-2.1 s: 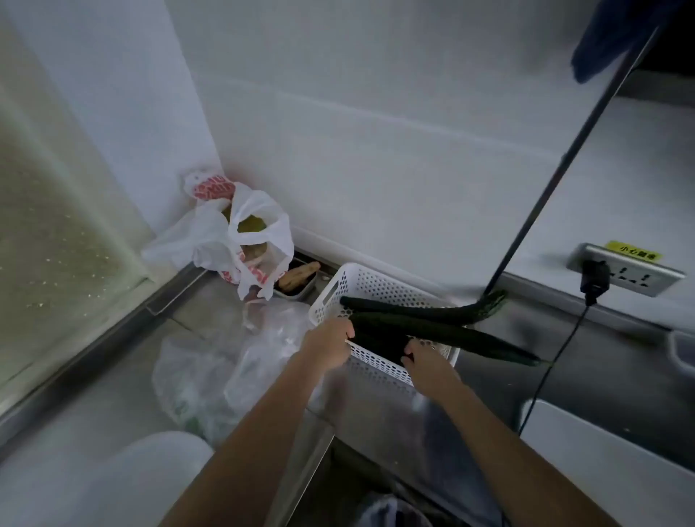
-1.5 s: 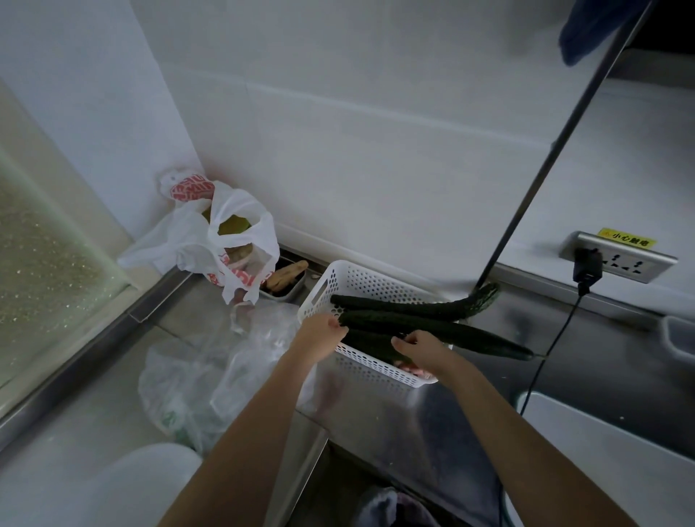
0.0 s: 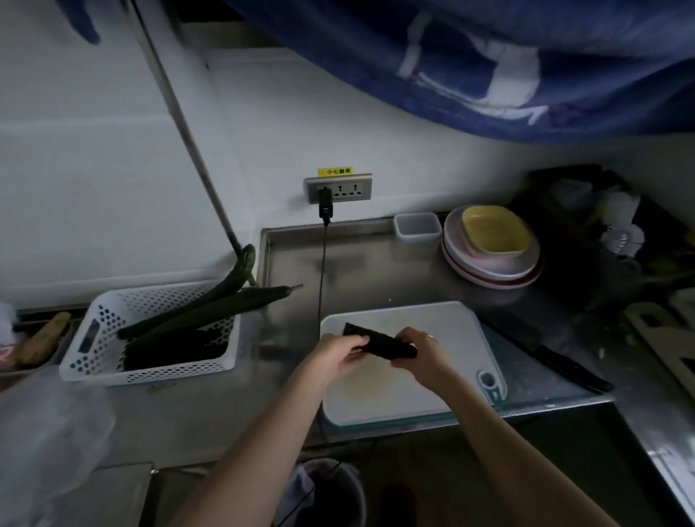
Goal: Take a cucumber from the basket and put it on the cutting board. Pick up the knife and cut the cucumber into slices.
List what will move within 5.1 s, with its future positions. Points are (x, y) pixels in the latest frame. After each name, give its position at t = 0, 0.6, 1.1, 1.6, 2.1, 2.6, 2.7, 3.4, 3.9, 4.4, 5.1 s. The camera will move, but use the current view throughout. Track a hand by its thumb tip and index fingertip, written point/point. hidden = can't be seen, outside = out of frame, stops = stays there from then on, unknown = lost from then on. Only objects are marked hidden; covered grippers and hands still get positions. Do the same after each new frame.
short dark green cucumber piece: (379, 342) (398, 346) (409, 340) (407, 339) (401, 334) (402, 330) (401, 329) (401, 329) (395, 336) (393, 335) (387, 346)
kitchen knife with black handle: (540, 351) (540, 351) (540, 351) (548, 363) (471, 332) (444, 327) (443, 326) (441, 332) (449, 331) (493, 351) (489, 340)
left hand: (369, 343)/(362, 342) (384, 355)/(367, 330) (406, 343)/(409, 324) (406, 343)/(405, 326) (414, 335)/(419, 316) (409, 331)/(426, 321) (408, 330)/(425, 322) (413, 330)/(426, 315) (406, 321)/(403, 310) (403, 337)/(383, 316) (390, 334)/(376, 344)
right hand: (391, 363)/(396, 345) (421, 349)/(413, 326) (506, 334)/(516, 316) (519, 345)/(517, 314) (471, 338)/(471, 332) (449, 336)/(449, 336) (449, 335)/(448, 336) (452, 350)/(444, 340) (460, 348)/(453, 325) (487, 363)/(492, 332) (453, 335)/(440, 313)

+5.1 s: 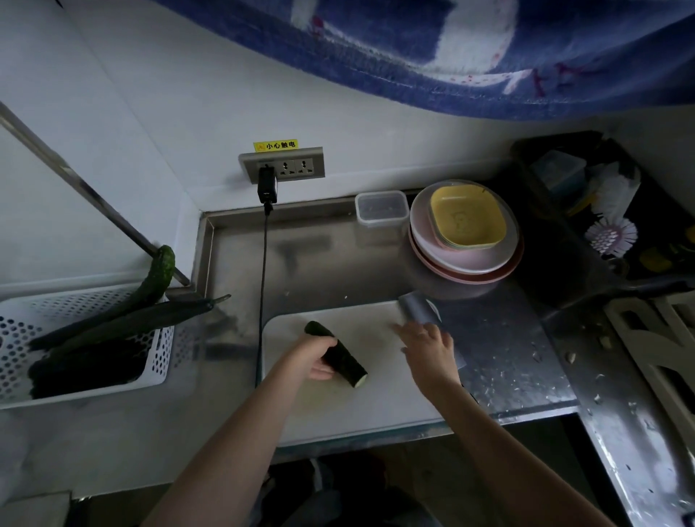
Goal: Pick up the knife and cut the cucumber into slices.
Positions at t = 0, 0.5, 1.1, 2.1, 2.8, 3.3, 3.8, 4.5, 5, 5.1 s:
short dark green cucumber piece: (337, 354) (340, 355) (343, 349) (342, 348) (343, 348) (348, 352) (347, 355) (354, 361) (346, 358) (347, 356)
kitchen knife with black handle: (448, 350) (448, 350) (448, 350) (448, 350) (448, 350) (447, 358) (456, 365) (409, 354) (423, 341) (428, 338)
left hand: (338, 343)/(326, 350) (337, 336)/(333, 332) (337, 352)/(339, 327) (341, 359)/(336, 336) (341, 360)/(336, 335) (355, 359)/(354, 338) (353, 361)/(354, 341) (359, 365)/(355, 346) (351, 364)/(344, 348) (352, 363)/(350, 345)
right hand: (410, 343)/(397, 317) (422, 347)/(408, 335) (416, 341)/(410, 341) (391, 312)/(384, 306) (410, 316)/(398, 302) (436, 366)/(461, 337) (455, 375)/(455, 367) (413, 361)/(414, 362) (425, 340)/(426, 344) (432, 337)/(432, 343)

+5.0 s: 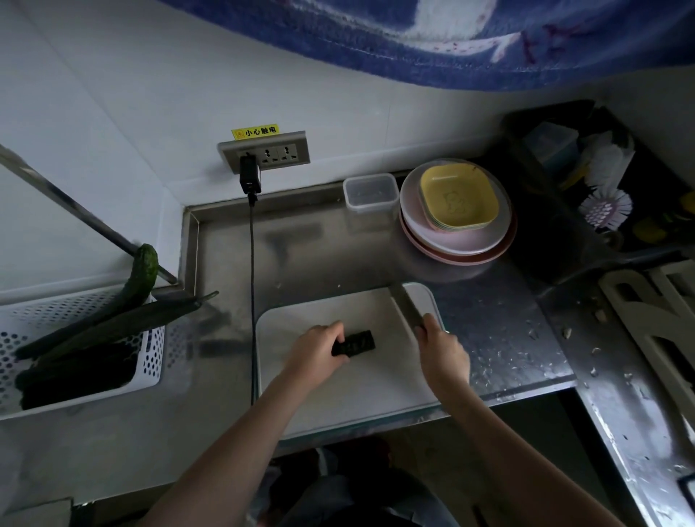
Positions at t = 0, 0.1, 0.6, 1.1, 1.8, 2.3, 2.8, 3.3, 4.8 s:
kitchen knife with black handle: (419, 326) (424, 323) (379, 332) (378, 341) (381, 339) (385, 339) (381, 340) stops
left hand: (347, 354)/(339, 338) (348, 352)/(346, 335) (338, 367)/(358, 340) (337, 372)/(371, 338) (344, 368)/(373, 339) (346, 369)/(374, 338) (345, 368)/(372, 337) stops
right hand: (421, 325)/(422, 329) (428, 321)/(428, 327) (390, 351)/(391, 347) (389, 366)/(386, 344) (393, 370)/(387, 346) (397, 369)/(390, 348) (394, 372)/(388, 346) (392, 367)/(388, 351) (387, 362)/(385, 351)

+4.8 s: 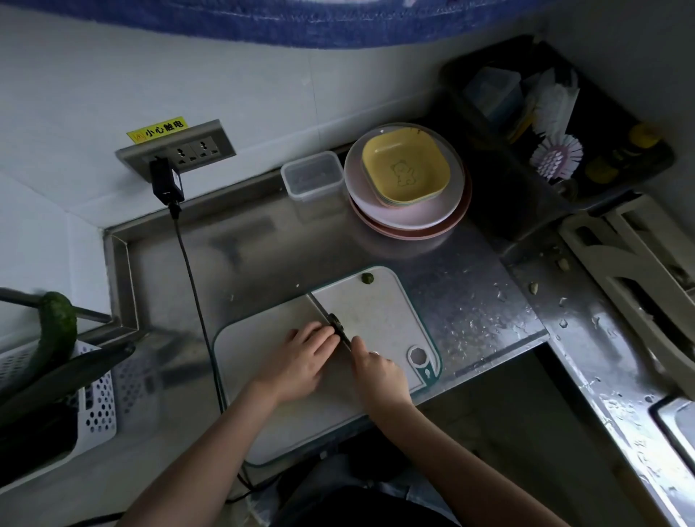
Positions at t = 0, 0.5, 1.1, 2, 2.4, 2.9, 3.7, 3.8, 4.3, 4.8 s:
short dark green cucumber piece: (306, 347) (301, 353) (295, 354) (296, 353) (303, 349) (296, 354) (295, 357) (295, 358) (300, 367) (303, 368)
kitchen knife with black handle: (345, 340) (343, 335) (337, 339) (339, 341) (352, 329) (339, 340) (341, 344) (343, 344) (361, 340) (386, 340)
round cucumber slice: hidden hidden hidden hidden (315, 301) (302, 323) (302, 323) (302, 323) (302, 323) (319, 319)
round cucumber slice: hidden hidden hidden hidden hidden hidden hidden (344, 331) (367, 324) (390, 318)
left hand: (318, 376)/(335, 337) (313, 361)/(331, 338) (314, 361)/(334, 333) (313, 376)/(330, 337) (311, 365)/(326, 342) (312, 357)/(328, 335) (313, 357)/(326, 339) (315, 359)/(326, 343) (320, 368)/(325, 346) (323, 325)/(317, 307)
right hand: (359, 359)/(356, 347) (351, 345)/(354, 343) (354, 360)/(346, 342) (353, 360)/(348, 345) (357, 341)/(362, 340) (349, 353)/(350, 346) (355, 363)/(352, 355) (356, 361)/(358, 359) (367, 357)/(372, 358) (390, 349)/(392, 357)

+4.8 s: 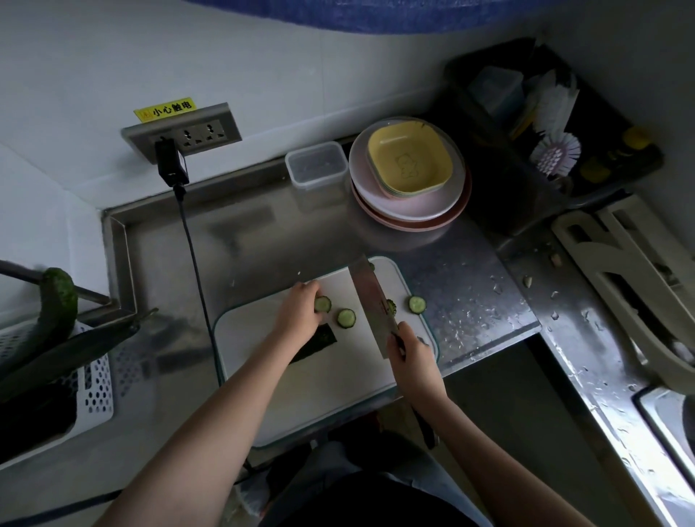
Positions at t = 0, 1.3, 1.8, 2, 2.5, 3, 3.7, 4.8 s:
kitchen knife with black handle: (388, 327) (438, 312) (433, 327) (427, 324) (420, 309) (395, 312) (359, 324) (335, 343)
round cucumber slice: (323, 304) (343, 293) (347, 293) stops
round cucumber slice: (416, 304) (416, 304) (419, 303) (415, 297) (380, 314) stops
round cucumber slice: (345, 317) (347, 318) (353, 310) (359, 303) stops
round cucumber slice: (389, 308) (372, 289) stops
left hand: (324, 312)/(319, 294) (339, 314)/(325, 284) (353, 315)/(343, 287) (356, 310)/(348, 289) (336, 322)/(321, 311) (315, 352)/(312, 329) (311, 365)/(314, 338) (316, 354)/(325, 339)
right hand: (392, 335)/(393, 344) (439, 331)/(445, 330) (444, 344)/(443, 342) (437, 345)/(437, 341) (421, 334)/(424, 328) (398, 324)/(397, 323) (362, 330)/(360, 328) (354, 371)/(348, 352)

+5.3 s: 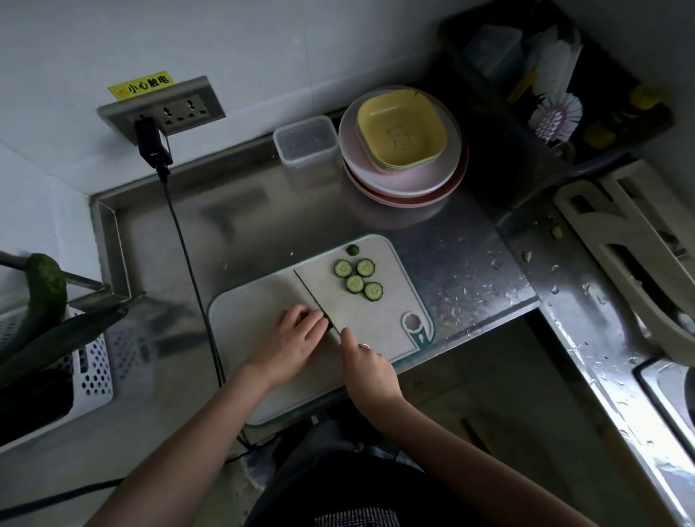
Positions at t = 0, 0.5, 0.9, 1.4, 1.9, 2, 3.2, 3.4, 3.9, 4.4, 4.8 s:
kitchen knife with black handle: (331, 324) (352, 307) (330, 316) (332, 324) (357, 304) (352, 306) (339, 315) (330, 314) (325, 316) (326, 319) (324, 324)
right hand: (354, 355)/(345, 338) (361, 323)/(364, 327) (339, 338)/(344, 331) (345, 346)/(346, 345) (372, 332)/(369, 327) (370, 330)/(369, 329) (355, 341)/(354, 340) (345, 340)/(348, 340) (342, 342)/(344, 341) (340, 344)/(342, 341) (341, 348)/(341, 347)

